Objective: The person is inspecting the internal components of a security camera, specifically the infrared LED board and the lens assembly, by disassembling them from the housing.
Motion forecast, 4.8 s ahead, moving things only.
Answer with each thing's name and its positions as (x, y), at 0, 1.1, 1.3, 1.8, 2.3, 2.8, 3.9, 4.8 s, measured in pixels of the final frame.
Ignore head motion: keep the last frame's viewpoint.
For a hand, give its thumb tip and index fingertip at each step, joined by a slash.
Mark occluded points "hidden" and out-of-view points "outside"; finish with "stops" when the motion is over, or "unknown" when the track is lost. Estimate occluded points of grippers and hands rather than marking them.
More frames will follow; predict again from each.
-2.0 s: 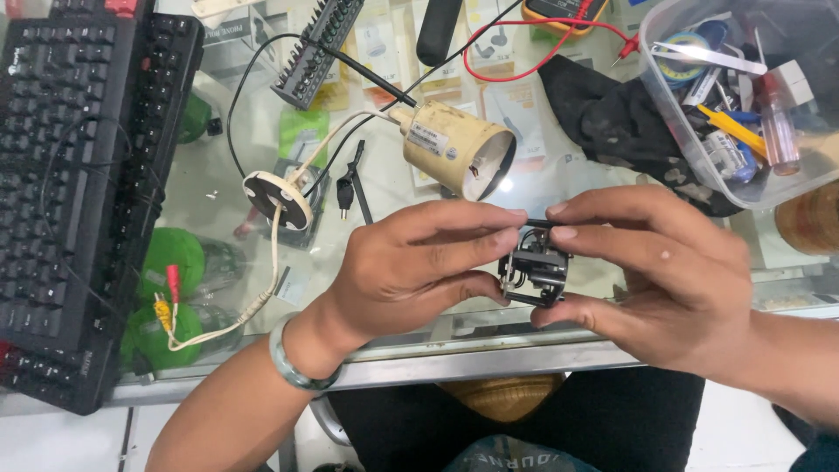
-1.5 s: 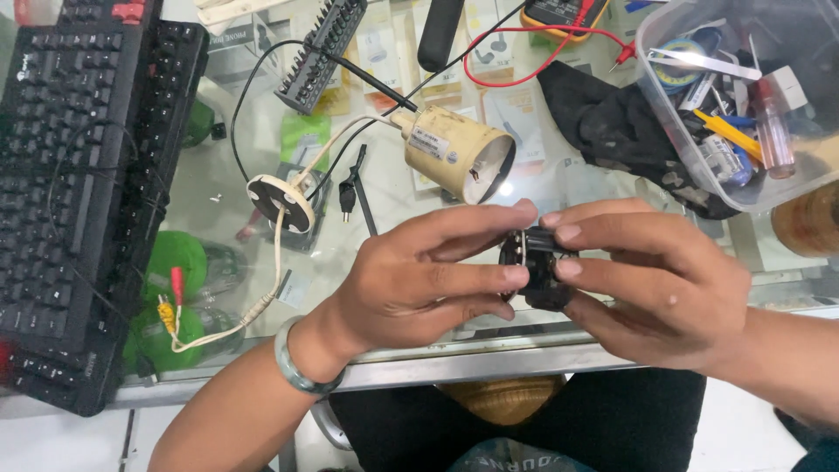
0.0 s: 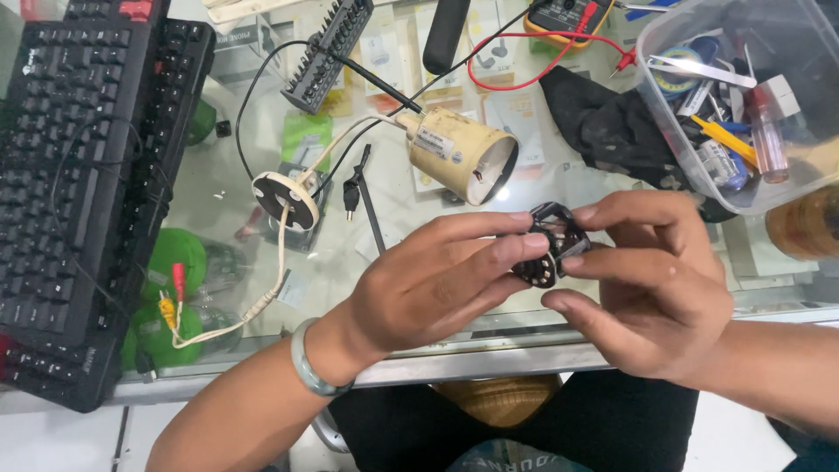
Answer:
black camera module with LED ring and lens: (551, 245) (526, 241) (528, 241) (529, 230) (525, 235) (529, 246) (542, 271) (543, 278)
left hand: (530, 280)/(521, 241) (529, 273)/(491, 213) (529, 275)/(477, 192) (505, 252)/(482, 150) (506, 243)/(510, 208) (524, 262)/(523, 225) (524, 315)/(534, 285) (531, 313)/(538, 283)
right hand: (553, 299)/(577, 259) (546, 255)/(556, 189) (545, 254)/(555, 186) (550, 256)/(561, 185) (549, 260)/(544, 209) (556, 262)/(550, 212) (562, 303)/(583, 266) (560, 301)/(563, 257)

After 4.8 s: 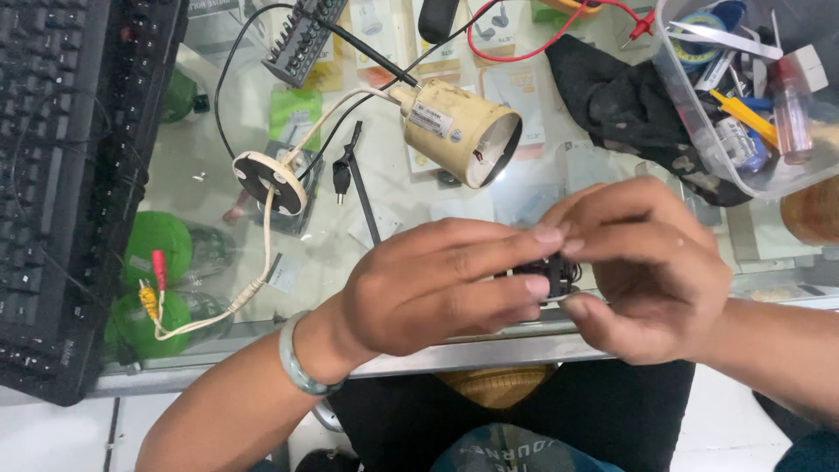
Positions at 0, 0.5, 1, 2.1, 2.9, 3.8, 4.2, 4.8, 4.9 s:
black camera module with LED ring and lens: (551, 273) (526, 240) (528, 234) (526, 222) (527, 225) (508, 209) (510, 217) (526, 195) (525, 193)
left hand: (537, 311)/(546, 280) (512, 245)/(515, 210) (485, 235)/(515, 190) (515, 256)/(529, 203) (514, 255)/(526, 209) (489, 231)/(504, 180) (477, 228)/(502, 179) (495, 233)/(498, 159) (497, 229)/(498, 156)
right hand: (567, 296)/(572, 248) (550, 265)/(540, 197) (558, 251)/(543, 188) (552, 240)/(536, 182) (567, 232)/(538, 186) (555, 218)/(522, 171) (547, 245)/(553, 198) (568, 215)/(564, 166) (565, 215)/(560, 166)

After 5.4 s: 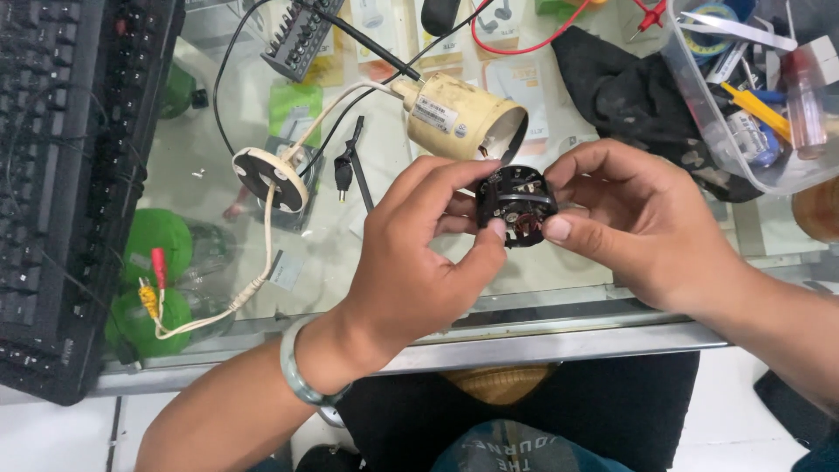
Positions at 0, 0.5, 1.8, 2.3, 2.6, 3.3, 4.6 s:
black camera module with LED ring and lens: (516, 206) (519, 212) (553, 286) (555, 291) (569, 295) (562, 328) (551, 331)
left hand: (493, 225)/(497, 168) (498, 223)/(498, 173) (529, 306)/(539, 272) (521, 305)/(542, 280) (542, 367)/(558, 304) (521, 343)/(550, 342) (531, 344)/(551, 325)
right hand: (552, 229)/(549, 189) (558, 245)/(560, 194) (578, 318)/(606, 261) (582, 328)/(608, 273) (601, 331)/(621, 290) (597, 335)/(616, 328) (593, 335)/(604, 335)

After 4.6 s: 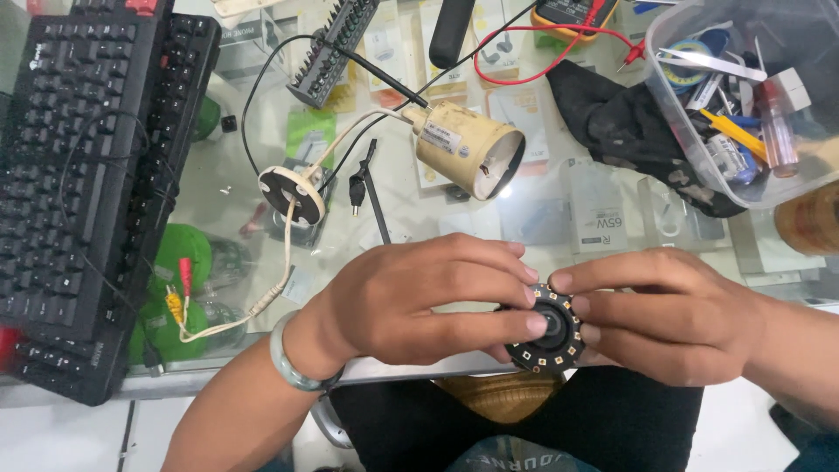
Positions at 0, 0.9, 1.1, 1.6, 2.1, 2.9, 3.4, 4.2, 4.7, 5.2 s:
black camera module with LED ring and lens: (544, 329) (530, 324) (537, 297) (540, 271) (543, 278) (544, 289) (540, 292) (533, 251) (536, 244) (535, 237)
left hand: (525, 339)/(540, 317) (504, 332)/(544, 317) (502, 300)/(535, 263) (512, 287)/(533, 241) (507, 298)/(531, 261) (532, 328)/(536, 275) (535, 335)/(539, 283) (518, 299)/(523, 211) (518, 280)/(516, 206) (514, 266)/(512, 199)
right hand: (585, 336)/(594, 335) (575, 342)/(579, 326) (563, 320)/(572, 276) (568, 300)/(581, 240) (574, 299)/(582, 247) (573, 295)/(570, 250) (573, 297)/(565, 257) (580, 285)/(572, 216) (586, 273)/(574, 214) (581, 261)/(567, 206)

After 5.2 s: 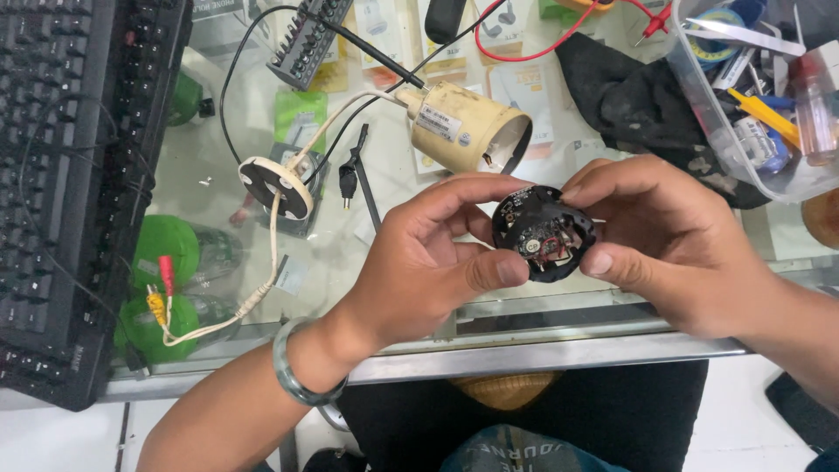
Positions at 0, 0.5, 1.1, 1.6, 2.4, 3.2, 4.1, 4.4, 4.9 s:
black camera module with LED ring and lens: (543, 235) (541, 231) (542, 226) (551, 284) (553, 280) (558, 289) (530, 214) (538, 239) (542, 227)
left hand: (520, 270)/(518, 193) (518, 266)/(517, 188) (521, 272)/(499, 213) (509, 312)/(513, 288) (517, 303)/(521, 302) (513, 314)/(520, 285) (517, 255)/(508, 185) (516, 273)/(512, 238) (510, 247)/(523, 247)
right hand: (593, 261)/(579, 200) (590, 257)/(570, 199) (585, 264)/(584, 209) (604, 299)/(599, 281) (594, 283)/(592, 288) (595, 295)/(647, 276) (559, 252)/(568, 184) (568, 229)/(590, 218) (568, 227)/(562, 193)

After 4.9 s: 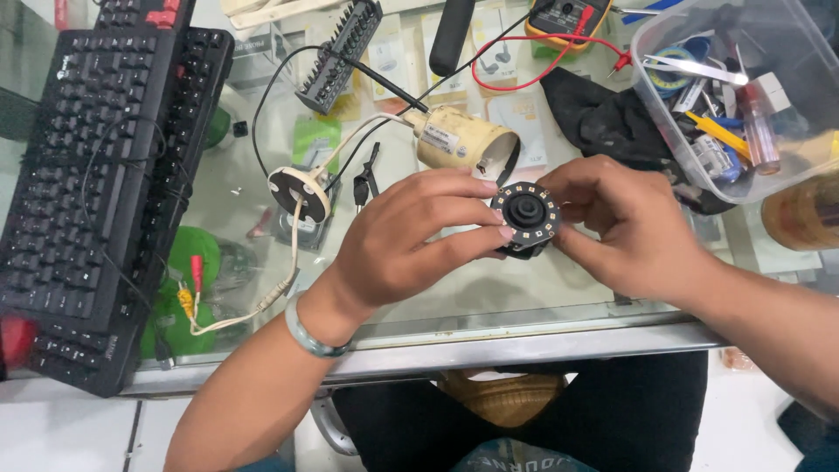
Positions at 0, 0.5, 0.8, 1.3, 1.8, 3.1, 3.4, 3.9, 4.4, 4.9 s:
black camera module with LED ring and lens: (526, 219) (527, 211) (527, 200) (514, 209) (511, 210) (505, 211) (505, 210) (548, 165) (554, 141) (548, 145)
left hand: (497, 230)/(506, 227) (501, 226)/(510, 214) (469, 192)/(468, 131) (490, 216)/(482, 152) (488, 210)/(486, 161) (476, 207)/(492, 182) (477, 206)/(493, 178) (481, 228)/(466, 131) (465, 197)/(492, 117) (510, 213)/(489, 120)
right hand: (551, 224)/(545, 194) (544, 250)/(537, 176) (544, 223)/(550, 168) (530, 225)/(529, 180) (523, 225)/(522, 182) (535, 234)/(523, 182) (533, 235)/(523, 182) (582, 187)/(565, 135) (585, 161)/(575, 117) (573, 193)/(556, 109)

